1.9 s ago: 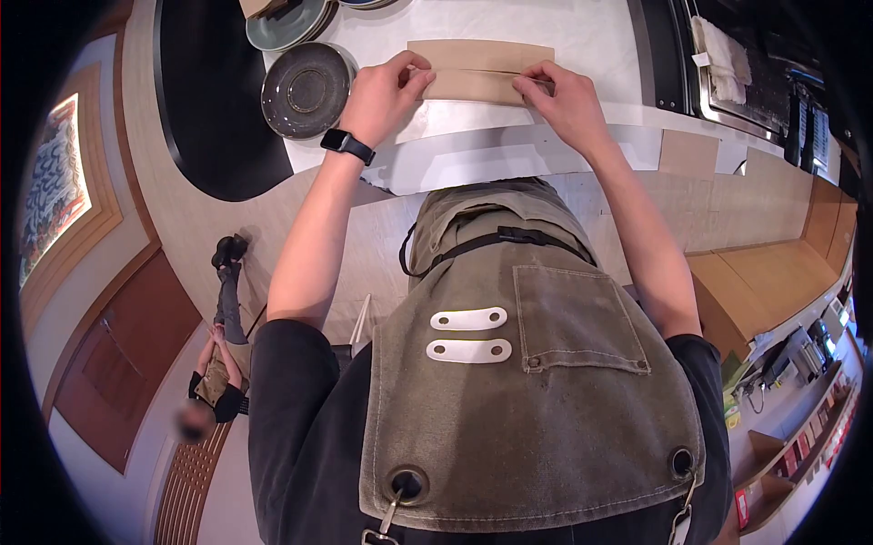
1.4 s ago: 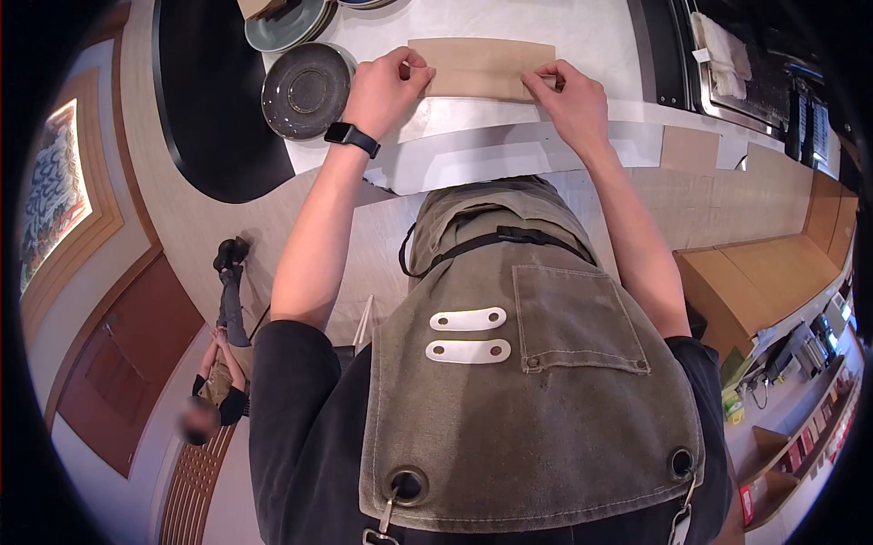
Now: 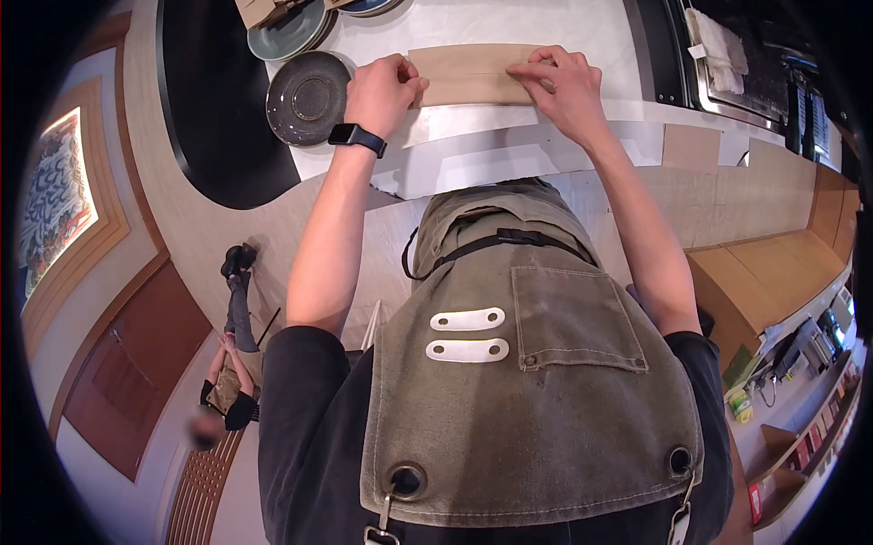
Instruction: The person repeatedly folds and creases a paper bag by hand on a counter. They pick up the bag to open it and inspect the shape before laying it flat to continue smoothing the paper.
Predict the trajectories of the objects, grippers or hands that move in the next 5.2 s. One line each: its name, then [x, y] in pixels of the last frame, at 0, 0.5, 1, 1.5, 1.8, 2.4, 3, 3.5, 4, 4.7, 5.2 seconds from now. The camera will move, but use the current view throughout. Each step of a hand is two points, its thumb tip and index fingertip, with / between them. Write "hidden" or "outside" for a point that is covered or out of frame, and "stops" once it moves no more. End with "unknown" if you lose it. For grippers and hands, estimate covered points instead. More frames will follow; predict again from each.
left hand: [424, 81]/[409, 80] [502, 112]/[497, 71] [500, 113]/[496, 73] [462, 123]/[430, 81] [520, 138]/[505, 86] [437, 142]/[402, 105] [448, 113]/[409, 74] [499, 129]/[497, 86] [498, 133]/[498, 90] [493, 134]/[493, 89] [500, 145]/[497, 96]
right hand: [525, 80]/[511, 72] [526, 81]/[512, 70] [495, 118]/[501, 70] [485, 136]/[506, 68] [494, 136]/[508, 73] unknown

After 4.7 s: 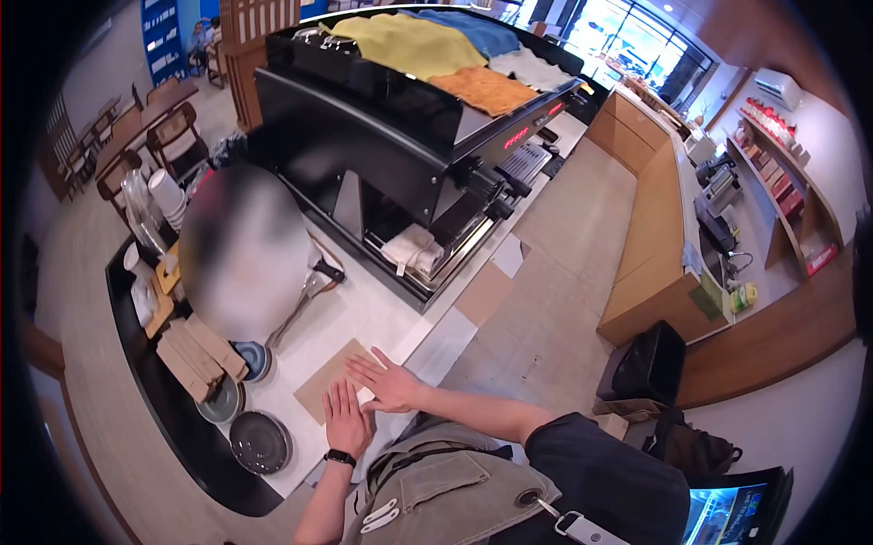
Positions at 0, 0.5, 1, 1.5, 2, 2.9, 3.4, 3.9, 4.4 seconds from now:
brown folded paper: [336, 379] [338, 383] [339, 391] [346, 397] [345, 394] stops
left hand: [366, 409]/[347, 384] [374, 411]/[351, 387] [364, 413]/[354, 393] [361, 417]/[357, 397] [351, 421]/[349, 404] [323, 398]/[324, 398] stops
right hand: [362, 409]/[349, 367] [374, 408]/[356, 374] [371, 408]/[355, 387] [379, 400]/[363, 392] [375, 393]/[361, 391] [355, 369]/[357, 366] [353, 367]/[357, 363] stops

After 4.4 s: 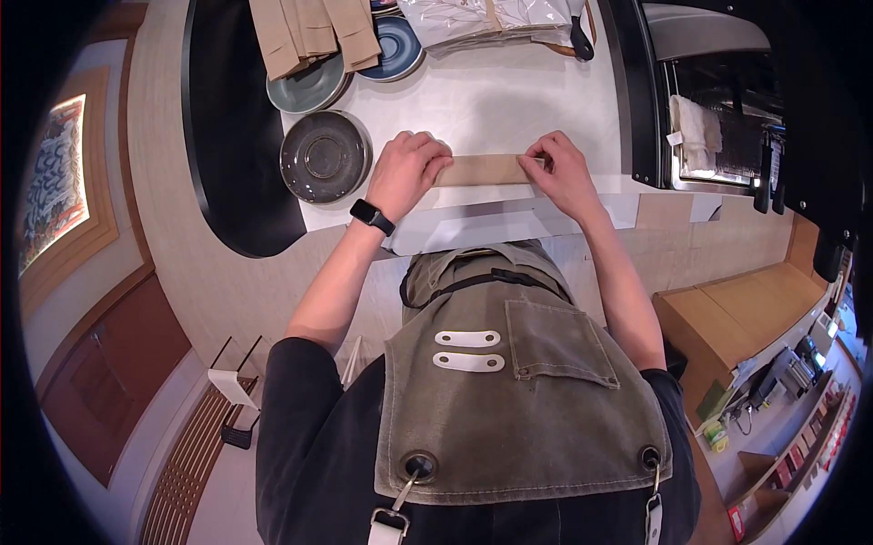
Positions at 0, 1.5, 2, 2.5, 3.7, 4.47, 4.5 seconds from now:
left hand: [446, 161]/[443, 157] [484, 213]/[463, 160] [513, 213]/[488, 160] [472, 212]/[452, 170] [471, 194]/[442, 152] [492, 197]/[492, 160] [492, 197]/[492, 159]
right hand: [524, 160]/[531, 158] [473, 216]/[487, 155] [484, 208]/[488, 155] [475, 222]/[488, 157] [481, 222]/[494, 156] [510, 219]/[531, 155] [512, 218]/[533, 155]

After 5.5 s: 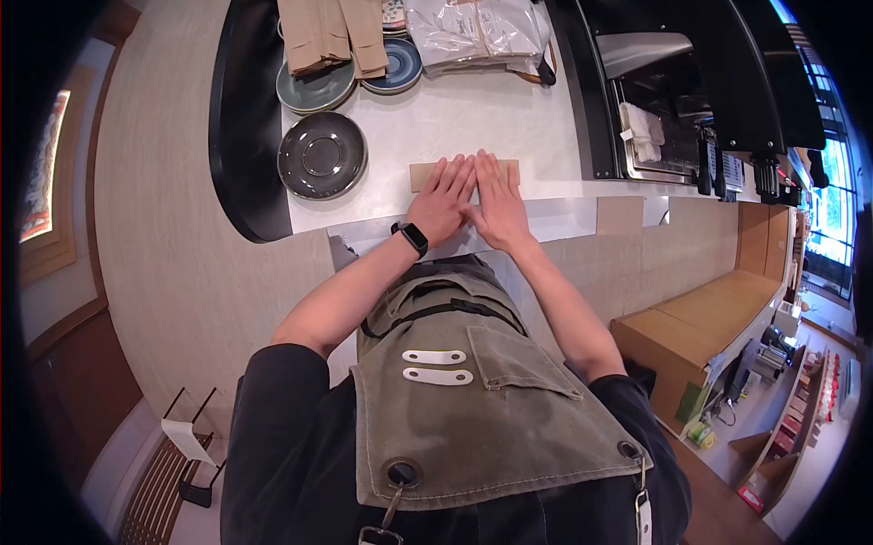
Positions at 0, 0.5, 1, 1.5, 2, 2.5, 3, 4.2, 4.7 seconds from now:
brown folded paper: [465, 176] [473, 180] [471, 193] [504, 210] [486, 156] [435, 126] [355, 25] stops
brown paper sheet: [619, 215] [619, 215] [619, 215] [619, 215] [619, 215] [619, 215] [619, 215] [629, 216] [642, 214]
left hand: [469, 210]/[473, 169] [467, 209]/[470, 172] [456, 206]/[462, 188] [493, 216]/[486, 205] [500, 121]/[516, 117] [422, 58]/[444, 62] [367, 68]/[363, 59] [608, 234]/[611, 218] [628, 218]/[619, 211]
right hand: [462, 207]/[482, 158] [484, 211]/[505, 167] [487, 204]/[488, 194] [539, 219]/[543, 215] [527, 193]/[516, 189] [469, 185]/[453, 182] [507, 241]/[501, 233] [636, 275]/[634, 270] [640, 273]/[636, 267]

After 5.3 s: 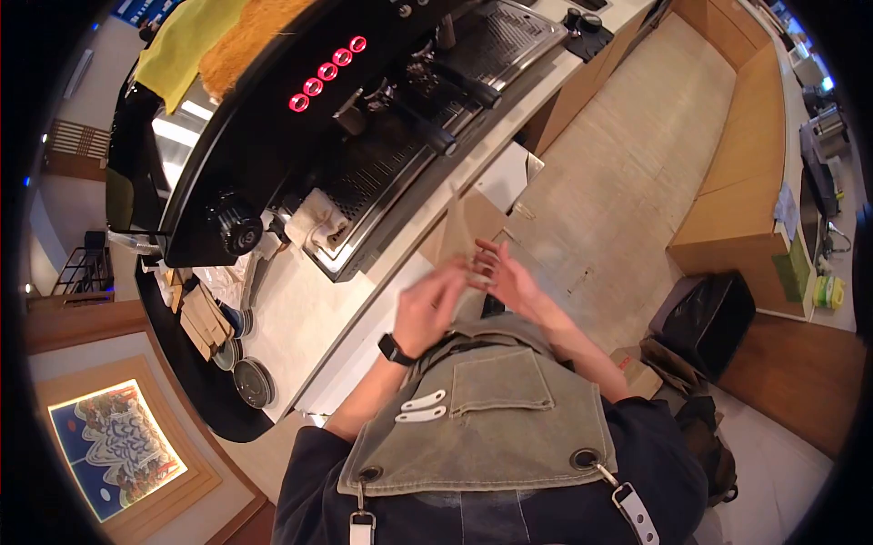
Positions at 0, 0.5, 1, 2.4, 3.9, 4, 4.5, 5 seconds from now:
brown paper sheet: [456, 238] [406, 323] [312, 371] [241, 392] [262, 389] [264, 385] [274, 359] [242, 334]
left hand: [458, 282]/[459, 270] [367, 336]/[371, 321] [280, 366]/[287, 356] [248, 395]/[252, 385] [253, 392]/[259, 389] [250, 385]/[256, 376] [254, 377]/[262, 351] [274, 341]/[263, 322]
right hand: [502, 243]/[474, 243] [444, 286]/[408, 291] [333, 367]/[335, 341] [264, 404]/[261, 380] [282, 367]/[282, 369] [282, 365]/[282, 367] [284, 318]/[275, 316] [225, 324]/[221, 329]

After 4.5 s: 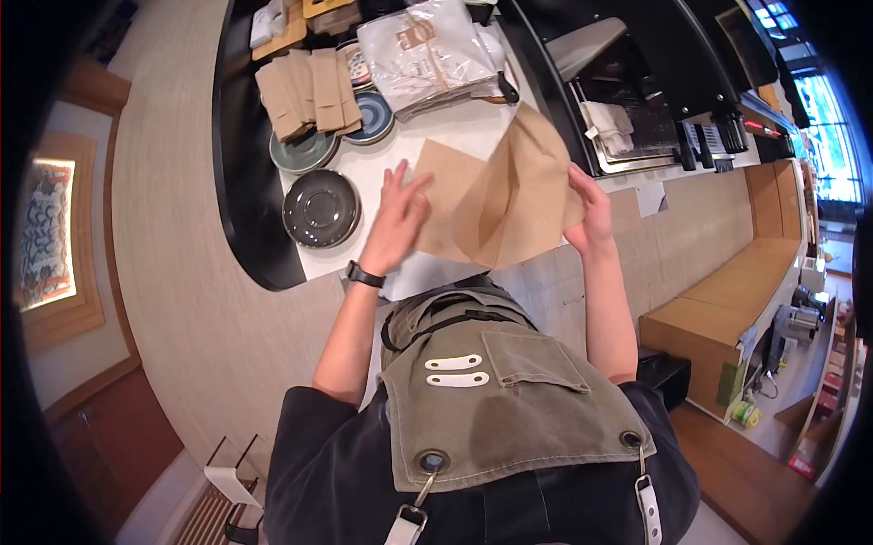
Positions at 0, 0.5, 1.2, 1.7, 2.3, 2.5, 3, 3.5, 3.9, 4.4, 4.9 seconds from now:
brown paper sheet: [502, 195] [497, 139] [448, 176] [456, 180] [464, 181] [464, 179] [465, 177] [465, 178] [464, 183] [462, 187] [457, 186]
left hand: [424, 198]/[428, 175] [499, 177]/[485, 147] [381, 230]/[361, 216] [458, 238]/[462, 214] [455, 237]/[456, 223] [453, 233]/[453, 223] [454, 219]/[453, 213] [465, 212]/[465, 199] [447, 210]/[452, 196] [417, 207]/[404, 194] [407, 210]/[397, 191]
right hand: [574, 170]/[555, 159] [546, 118]/[503, 111] [520, 207]/[506, 199] [506, 224]/[507, 203] [503, 226]/[502, 215] [504, 226]/[501, 214] [505, 218]/[498, 206] [490, 205]/[493, 201] [503, 207]/[505, 198] [512, 203]/[518, 190] [512, 201]/[522, 180]

